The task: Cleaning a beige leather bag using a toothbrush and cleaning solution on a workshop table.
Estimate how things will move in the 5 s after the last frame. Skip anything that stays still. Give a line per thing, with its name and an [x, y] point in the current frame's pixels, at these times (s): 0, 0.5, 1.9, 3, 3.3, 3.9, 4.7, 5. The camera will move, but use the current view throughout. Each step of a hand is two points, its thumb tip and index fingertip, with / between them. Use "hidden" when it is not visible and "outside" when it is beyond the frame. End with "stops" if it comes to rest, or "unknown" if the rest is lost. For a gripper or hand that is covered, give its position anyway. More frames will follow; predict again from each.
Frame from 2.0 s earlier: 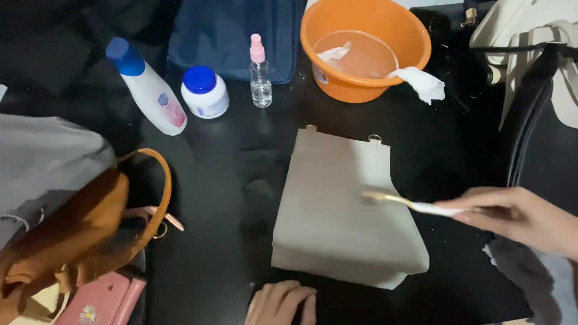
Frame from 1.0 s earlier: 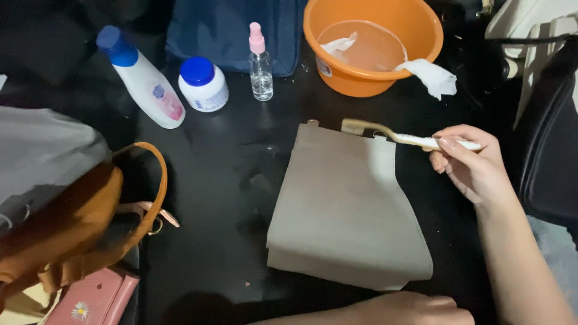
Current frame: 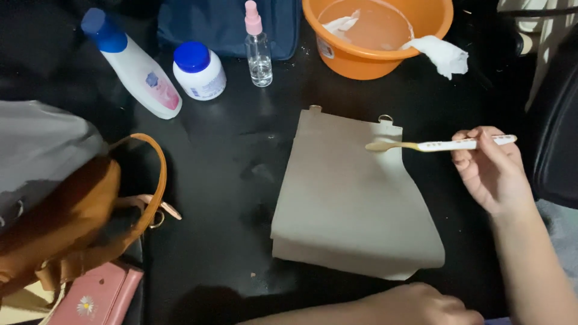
white and tan toothbrush: [438, 146] [431, 140] [425, 143] [421, 140] [426, 139] [430, 151] [426, 142] [429, 141]
right hand: [481, 135]/[469, 137] [473, 137]/[465, 136] [468, 129]/[458, 138] [464, 127]/[454, 131] [465, 126]/[460, 142] [475, 122]/[455, 137] [470, 119]/[450, 135] [474, 118]/[452, 132]

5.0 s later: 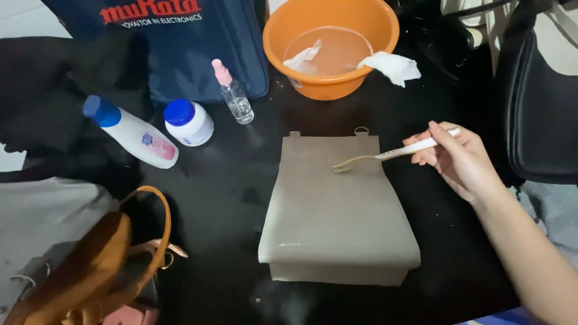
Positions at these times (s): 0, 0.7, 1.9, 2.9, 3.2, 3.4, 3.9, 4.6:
white and tan toothbrush: [396, 153] [399, 149] [395, 147] [380, 170] [373, 181] [384, 153] [403, 184] [421, 170]
right hand: [431, 125]/[415, 141] [432, 122]/[418, 138] [429, 130]/[415, 141] [415, 142]/[396, 161] [410, 149]/[391, 171] [419, 141]/[401, 153] [418, 156]/[438, 169] [432, 149]/[460, 155]

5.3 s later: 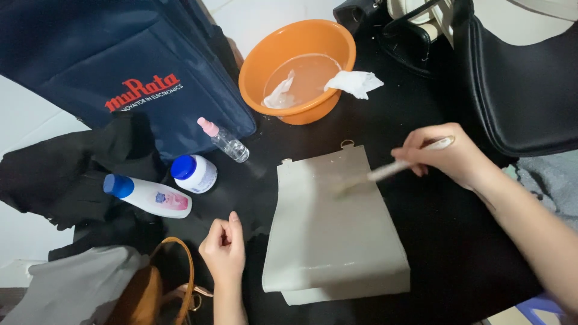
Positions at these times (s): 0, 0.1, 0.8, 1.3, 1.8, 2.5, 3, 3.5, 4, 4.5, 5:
white and tan toothbrush: [391, 169] [397, 191] [388, 193] [391, 195] [382, 169] [376, 198] [399, 178] [403, 174] [404, 163] [394, 164] [388, 149]
left hand: [233, 217]/[230, 244] [232, 217]/[229, 245] [233, 217]/[229, 244] [233, 216]/[229, 243] [232, 217]/[228, 244] [229, 223]/[229, 251] [231, 221]/[226, 249] [222, 221]/[219, 250] [230, 219]/[225, 248] stops
right hand: [395, 156]/[407, 166] [402, 165]/[427, 175] [397, 156]/[399, 181] [400, 158]/[410, 181] [403, 137]/[401, 164] [391, 164]/[395, 188] [417, 127]/[425, 162] [425, 117]/[430, 152] [426, 125]/[429, 148] [422, 133]/[411, 146] [416, 131]/[408, 136]

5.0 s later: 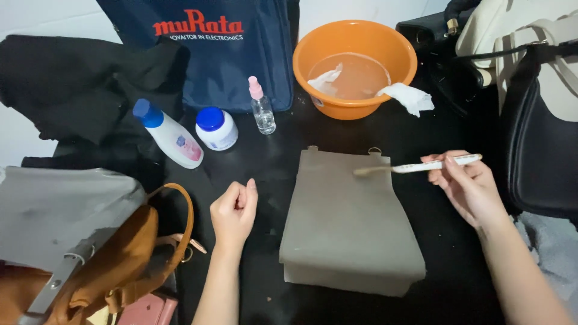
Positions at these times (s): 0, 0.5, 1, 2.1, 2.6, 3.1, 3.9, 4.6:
white and tan toothbrush: [416, 167] [421, 171] [425, 194] [438, 185] [443, 218] [445, 226] [444, 201] [444, 192]
right hand: [448, 160]/[440, 161] [451, 159]/[450, 172] [441, 174]/[447, 191] [470, 157]/[464, 185] [467, 180]/[469, 203] [471, 185]/[472, 208] [459, 187]/[464, 196] [462, 176]/[469, 191]

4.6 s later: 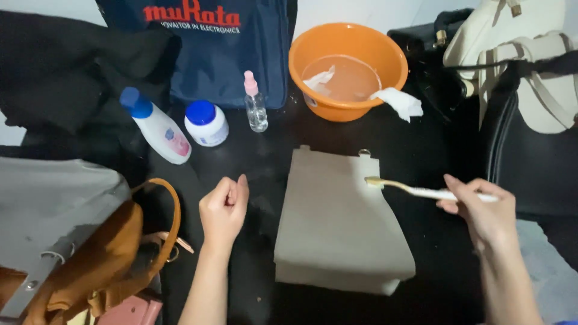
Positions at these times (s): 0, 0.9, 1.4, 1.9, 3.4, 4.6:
white and tan toothbrush: [430, 193] [425, 210] [444, 235] [423, 203] [356, 164] [347, 172]
left hand: [244, 181]/[230, 206] [217, 256]/[230, 282] unknown
right hand: [446, 178]/[452, 193] [442, 194]/[443, 208] [459, 208]/[470, 230] [439, 188]/[441, 204] [371, 167]/[365, 169] [366, 174]/[371, 177]

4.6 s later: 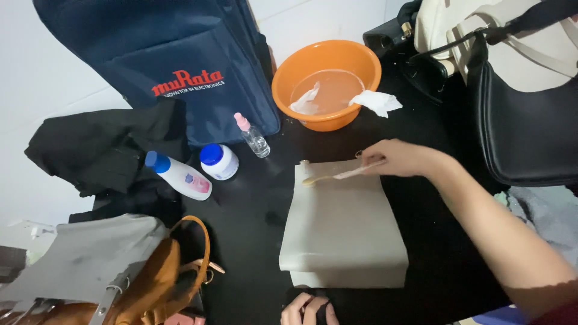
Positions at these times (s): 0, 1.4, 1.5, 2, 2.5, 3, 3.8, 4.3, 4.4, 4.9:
white and tan toothbrush: [346, 174] [343, 204] [342, 219] [350, 228] [338, 215] [312, 210] [365, 229] [343, 200] [363, 199] [335, 215]
right hand: [364, 172]/[370, 175] [361, 204]/[369, 207] [365, 219]/[368, 220] [377, 226]/[388, 234] [350, 205]/[350, 204] [316, 196]/[317, 193] [359, 226]/[376, 206] [347, 196]/[351, 190] [363, 188]/[366, 176] [334, 201]/[335, 199]

